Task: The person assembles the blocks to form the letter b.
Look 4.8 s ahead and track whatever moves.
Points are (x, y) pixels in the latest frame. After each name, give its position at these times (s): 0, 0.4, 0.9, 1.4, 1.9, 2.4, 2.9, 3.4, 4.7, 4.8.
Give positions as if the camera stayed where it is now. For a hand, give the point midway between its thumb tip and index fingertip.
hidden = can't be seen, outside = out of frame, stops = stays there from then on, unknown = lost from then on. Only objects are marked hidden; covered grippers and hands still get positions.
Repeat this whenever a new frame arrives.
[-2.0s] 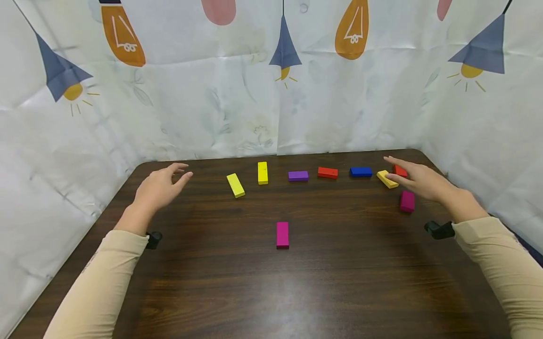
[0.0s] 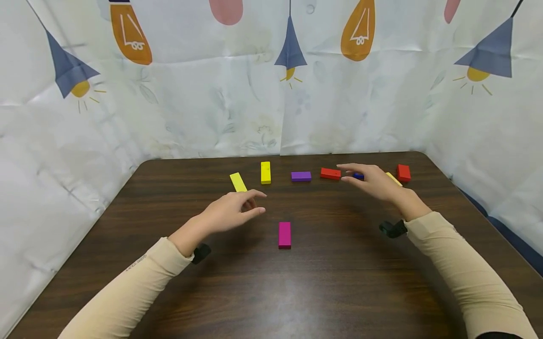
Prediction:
left hand: (256, 206) (267, 216) (273, 225) (275, 234) stops
right hand: (334, 174) (325, 175) (314, 174) (304, 175) (298, 173) (294, 171) (293, 173) (296, 173) (293, 181) (292, 182)

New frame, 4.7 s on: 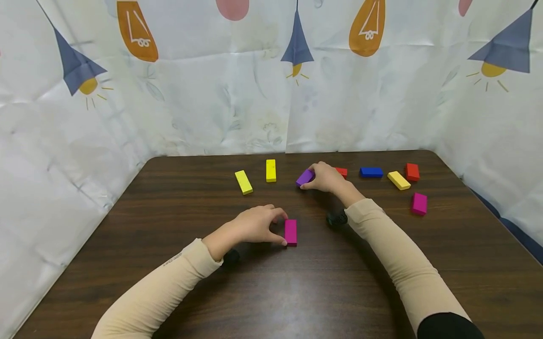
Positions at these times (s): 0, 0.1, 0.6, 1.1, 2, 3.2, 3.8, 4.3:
purple block: (305, 178) (305, 179) (301, 188) (296, 198) (290, 206) stops
right hand: (298, 179) (297, 180) (293, 189) (290, 200) (283, 208) stops

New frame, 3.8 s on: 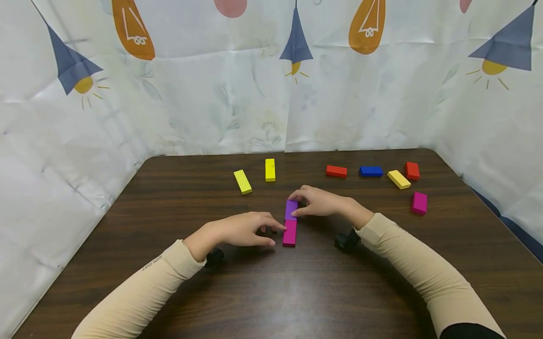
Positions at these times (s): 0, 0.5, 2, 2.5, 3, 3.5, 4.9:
left hand: (270, 241) (271, 241) (279, 241) (279, 241) (269, 229) (239, 185) (230, 179)

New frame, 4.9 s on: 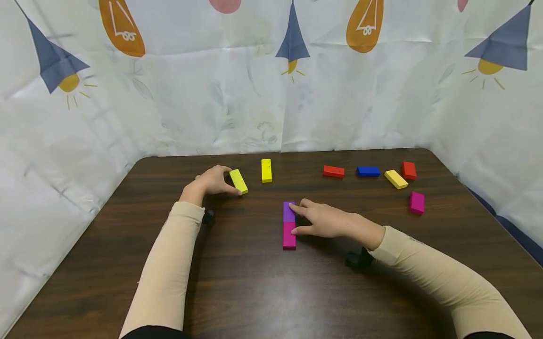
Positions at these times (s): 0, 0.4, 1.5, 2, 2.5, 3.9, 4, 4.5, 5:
pale yellow block: (238, 182) (237, 176) (275, 176) (282, 177) (286, 181) (287, 186) stops
left hand: (225, 181) (224, 175) (263, 175) (271, 176) (277, 180) (277, 184) stops

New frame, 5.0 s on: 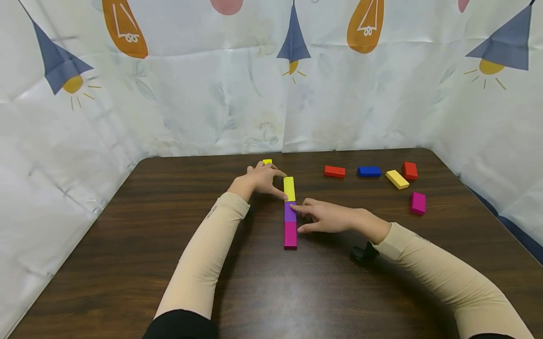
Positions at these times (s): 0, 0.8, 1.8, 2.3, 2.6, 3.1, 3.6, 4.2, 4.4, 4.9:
left hand: (280, 187) (280, 188) (268, 172) (250, 164) (250, 166) (257, 168) (257, 170) (259, 166) (262, 165) (266, 166)
right hand: (287, 221) (287, 221) (286, 219) (285, 210) stops

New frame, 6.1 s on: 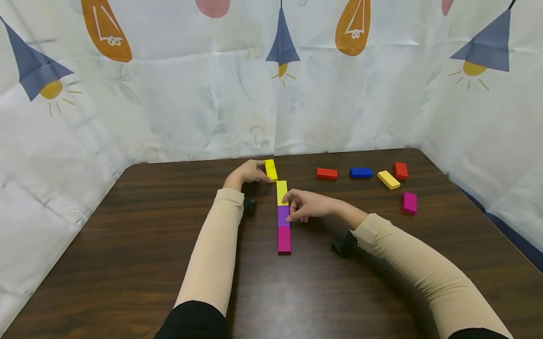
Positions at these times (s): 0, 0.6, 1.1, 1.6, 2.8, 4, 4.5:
left hand: (259, 170) (262, 169) (265, 169) (268, 170) (271, 171) (270, 178) (267, 185)

